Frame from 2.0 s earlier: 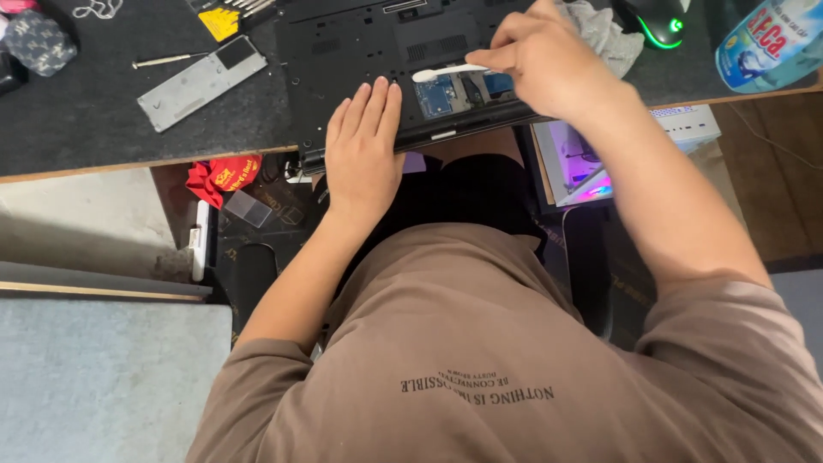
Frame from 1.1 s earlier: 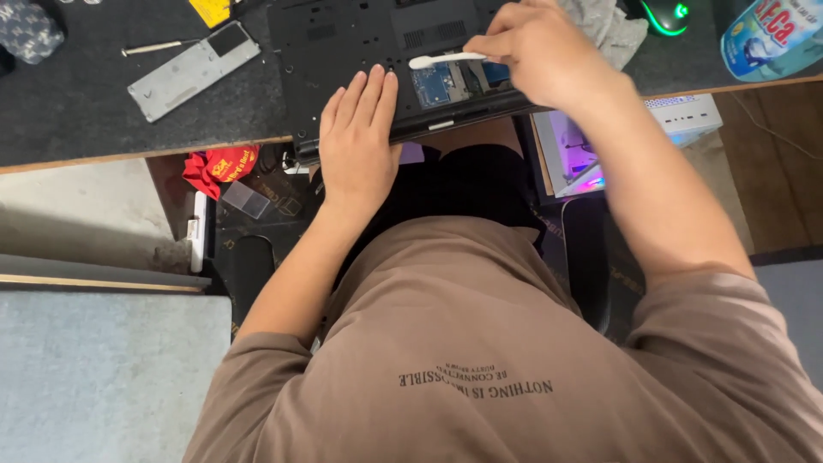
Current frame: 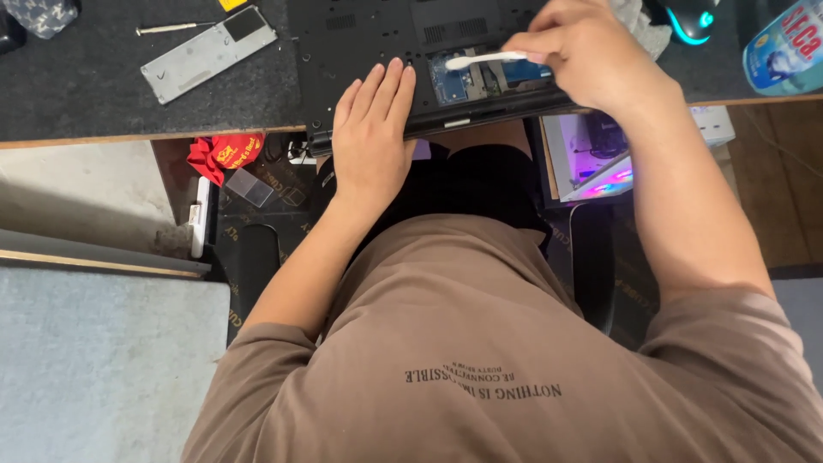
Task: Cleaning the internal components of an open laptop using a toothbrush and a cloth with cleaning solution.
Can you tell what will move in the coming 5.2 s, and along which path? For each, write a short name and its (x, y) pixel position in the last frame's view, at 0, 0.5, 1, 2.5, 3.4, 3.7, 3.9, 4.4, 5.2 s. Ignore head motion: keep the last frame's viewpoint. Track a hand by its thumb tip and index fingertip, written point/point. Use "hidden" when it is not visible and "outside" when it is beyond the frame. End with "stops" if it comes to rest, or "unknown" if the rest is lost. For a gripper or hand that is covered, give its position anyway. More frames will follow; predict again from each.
white toothbrush: (499, 57) (479, 62) (505, 51) (476, 61) (477, 59) (485, 56) (497, 51) (484, 59) (477, 61)

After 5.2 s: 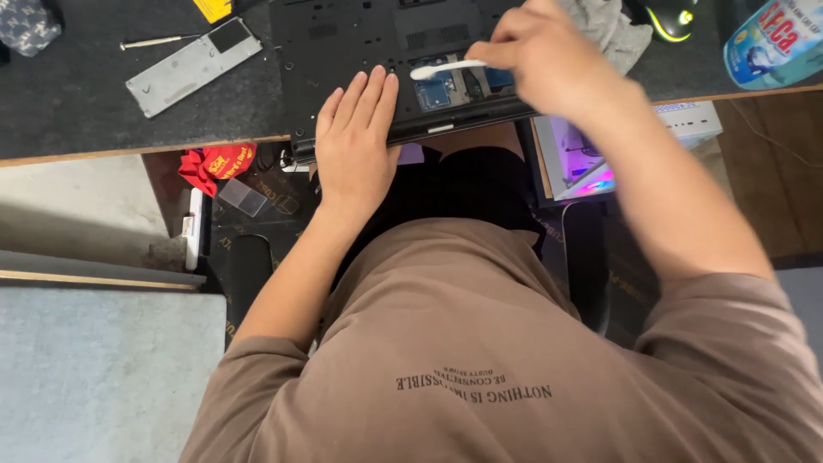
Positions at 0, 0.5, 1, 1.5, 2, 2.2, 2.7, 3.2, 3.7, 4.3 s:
white toothbrush: (460, 64) (490, 54) (460, 60) (490, 54) (473, 61) (452, 70) (474, 62) (452, 65) (475, 69) (473, 74)
right hand: (529, 60)/(473, 52) (549, 51)/(496, 49) (532, 55)/(476, 48) (539, 44)/(499, 52) (482, 57)/(487, 58) (468, 63)/(475, 62) (486, 62)/(489, 65) (471, 62)/(480, 73) (490, 71)/(502, 83) (484, 75)/(513, 88)

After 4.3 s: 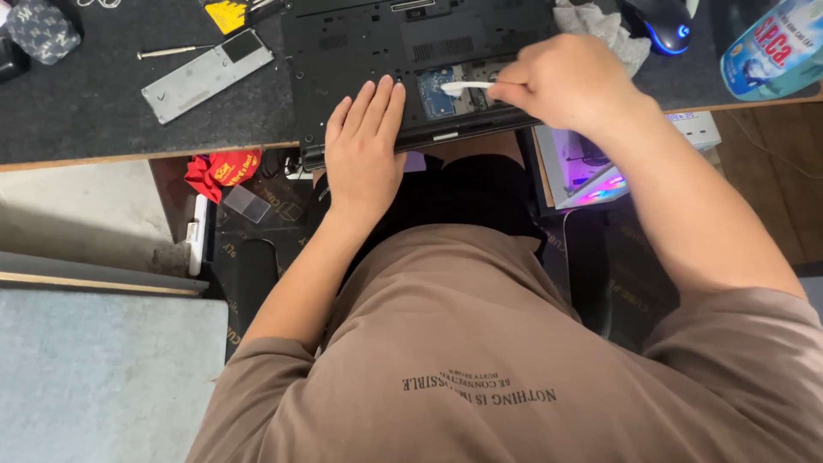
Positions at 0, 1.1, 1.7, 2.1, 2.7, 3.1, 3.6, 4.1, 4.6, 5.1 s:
white toothbrush: (478, 85) (479, 81) (583, 59) (542, 126) (488, 133) (493, 98) (503, 99) (530, 120) (523, 146) (539, 128)
left hand: (389, 140)/(399, 88) (388, 139)/(401, 88) (386, 147)/(398, 89) (382, 146)/(373, 86) (394, 131)/(361, 87) (392, 128)/(361, 88) (389, 128)/(361, 87) (390, 131)/(362, 88) (390, 132)/(360, 93) (389, 139)/(359, 97)
right hand: (489, 86)/(517, 99) (491, 82)/(510, 93) (590, 79)/(576, 50) (564, 151)/(550, 123) (517, 132)/(510, 129) (516, 108)/(509, 107) (536, 106)/(528, 106) (579, 155)/(539, 121) (528, 263)/(518, 170) (581, 118)/(545, 135)

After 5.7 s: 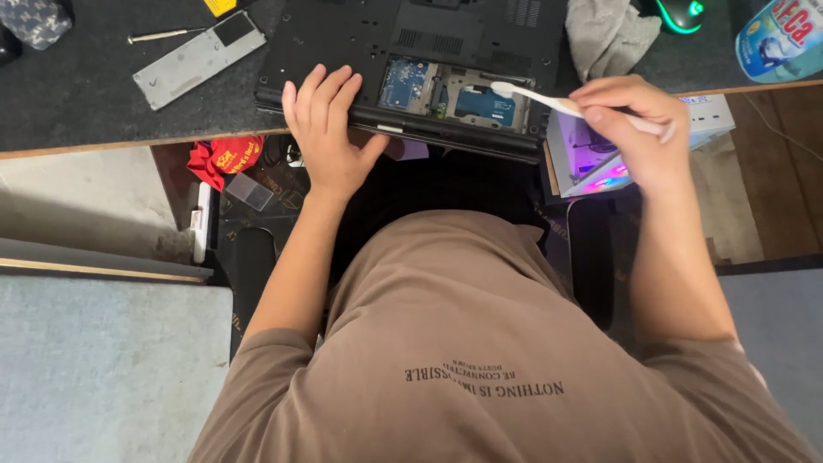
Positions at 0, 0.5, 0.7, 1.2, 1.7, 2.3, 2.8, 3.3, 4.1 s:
white toothbrush: (572, 108) (559, 96) (558, 105) (585, 103) (535, 103) (588, 105) (532, 101) (545, 93) (569, 96)
right hand: (580, 111)/(578, 106) (574, 104)/(568, 95) (570, 115)/(565, 100) (597, 104)/(590, 93) (560, 112)/(555, 99) (598, 109)/(590, 99) (559, 110)/(552, 99) (562, 106)/(553, 92) (579, 106)/(573, 91)

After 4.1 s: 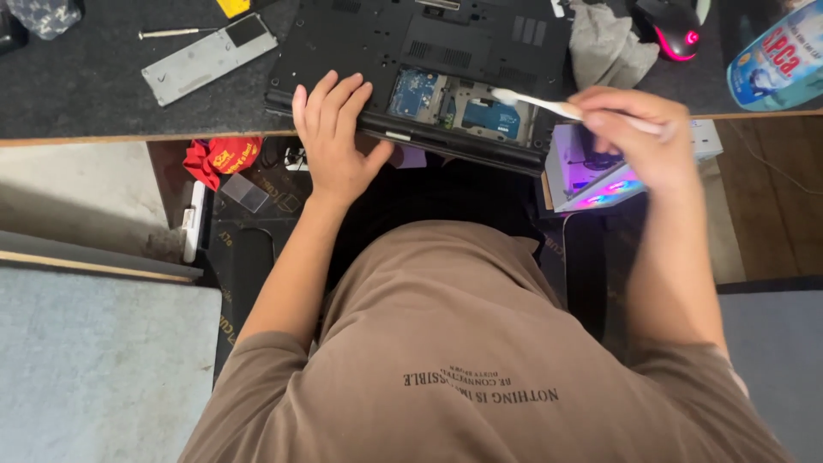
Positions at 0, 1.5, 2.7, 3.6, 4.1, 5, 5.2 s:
white toothbrush: (574, 112) (562, 111) (569, 110) (529, 108) (565, 107) (597, 118) (538, 117)
right hand: (583, 122)/(577, 107) (574, 122)/(567, 107) (579, 117)/(573, 103) (547, 121)/(542, 101) (577, 119)/(573, 101) (602, 114)/(597, 111) (559, 116)/(553, 115)

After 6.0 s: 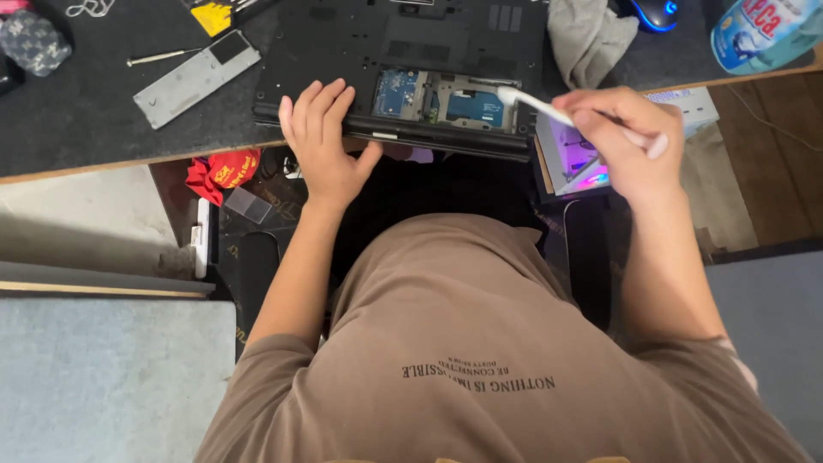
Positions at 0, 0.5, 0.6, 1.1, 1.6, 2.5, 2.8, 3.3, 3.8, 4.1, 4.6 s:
white toothbrush: (572, 121) (523, 167) (519, 135) (494, 164) (474, 150) (528, 130) (542, 123) (533, 131) (559, 126) (558, 123) (503, 121)
right hand: (574, 115)/(566, 115) (525, 164)/(514, 174) (519, 145)/(513, 158) (469, 166)/(484, 185) (475, 149)/(463, 155) (544, 130)/(530, 124) (560, 126)/(549, 119) (551, 136)/(539, 128) (565, 128)/(552, 117) (568, 132)/(555, 120) (523, 136)/(512, 119)

